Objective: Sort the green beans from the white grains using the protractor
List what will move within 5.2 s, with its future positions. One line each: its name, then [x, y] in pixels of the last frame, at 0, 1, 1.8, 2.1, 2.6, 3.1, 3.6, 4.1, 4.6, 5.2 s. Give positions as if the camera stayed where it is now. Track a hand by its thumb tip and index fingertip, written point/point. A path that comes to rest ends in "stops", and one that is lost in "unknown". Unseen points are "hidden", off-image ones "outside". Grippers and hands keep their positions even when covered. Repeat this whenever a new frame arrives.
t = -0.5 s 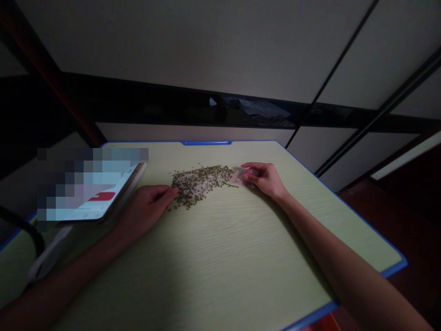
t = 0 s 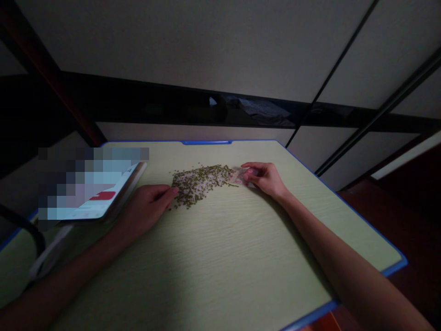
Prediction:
clear plastic protractor with pink print: [242, 176] [245, 173] [240, 176] [237, 176] [237, 178] [237, 180] [239, 177] [236, 180] [235, 182] [231, 185]
right hand: [242, 177]/[239, 170] [242, 175]/[239, 168] [240, 177]/[237, 170] [238, 177]/[235, 170] [239, 179]/[234, 173] [239, 181]/[235, 174] [241, 177]/[237, 170] [238, 181]/[233, 174] [236, 182]/[232, 175] [234, 186]/[234, 179]

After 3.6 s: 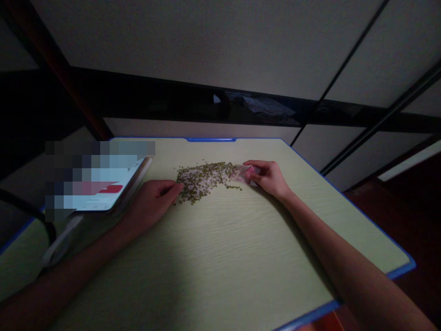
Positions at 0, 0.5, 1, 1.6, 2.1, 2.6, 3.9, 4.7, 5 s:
clear plastic protractor with pink print: [243, 174] [239, 177] [238, 179] [235, 182] [232, 180] [229, 181] [222, 187] stops
right hand: [244, 174]/[241, 168] [242, 179]/[236, 171] [240, 179]/[235, 173] [238, 183]/[238, 176] [235, 182]/[232, 174] [230, 182]/[227, 174] [224, 189]/[222, 180] [221, 191]/[219, 181] [220, 190]/[218, 181]

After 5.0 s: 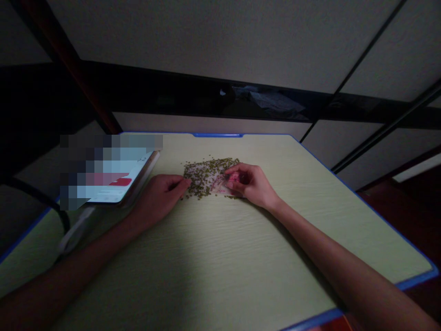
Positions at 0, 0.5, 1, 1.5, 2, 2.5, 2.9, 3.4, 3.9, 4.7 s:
clear plastic protractor with pink print: [226, 183] [225, 184] [224, 182] [221, 183] [221, 186] [222, 188] [221, 188] [215, 190] [220, 186] [215, 186]
right hand: [228, 185]/[226, 176] [227, 186]/[225, 177] [225, 185]/[221, 177] [224, 186]/[220, 177] [223, 190]/[219, 181] [223, 188]/[220, 180] [223, 189]/[218, 181] [218, 193]/[211, 184] [221, 188]/[216, 179] [217, 187]/[210, 180]

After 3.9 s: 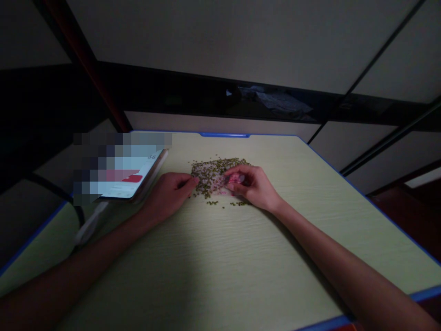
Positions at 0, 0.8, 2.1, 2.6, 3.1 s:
clear plastic protractor with pink print: [227, 185] [222, 185] [217, 191] [217, 195] [219, 196]
right hand: [228, 187]/[223, 179] [224, 186]/[217, 179] [221, 192]/[211, 184] [223, 196]/[212, 190] [224, 195]/[214, 189]

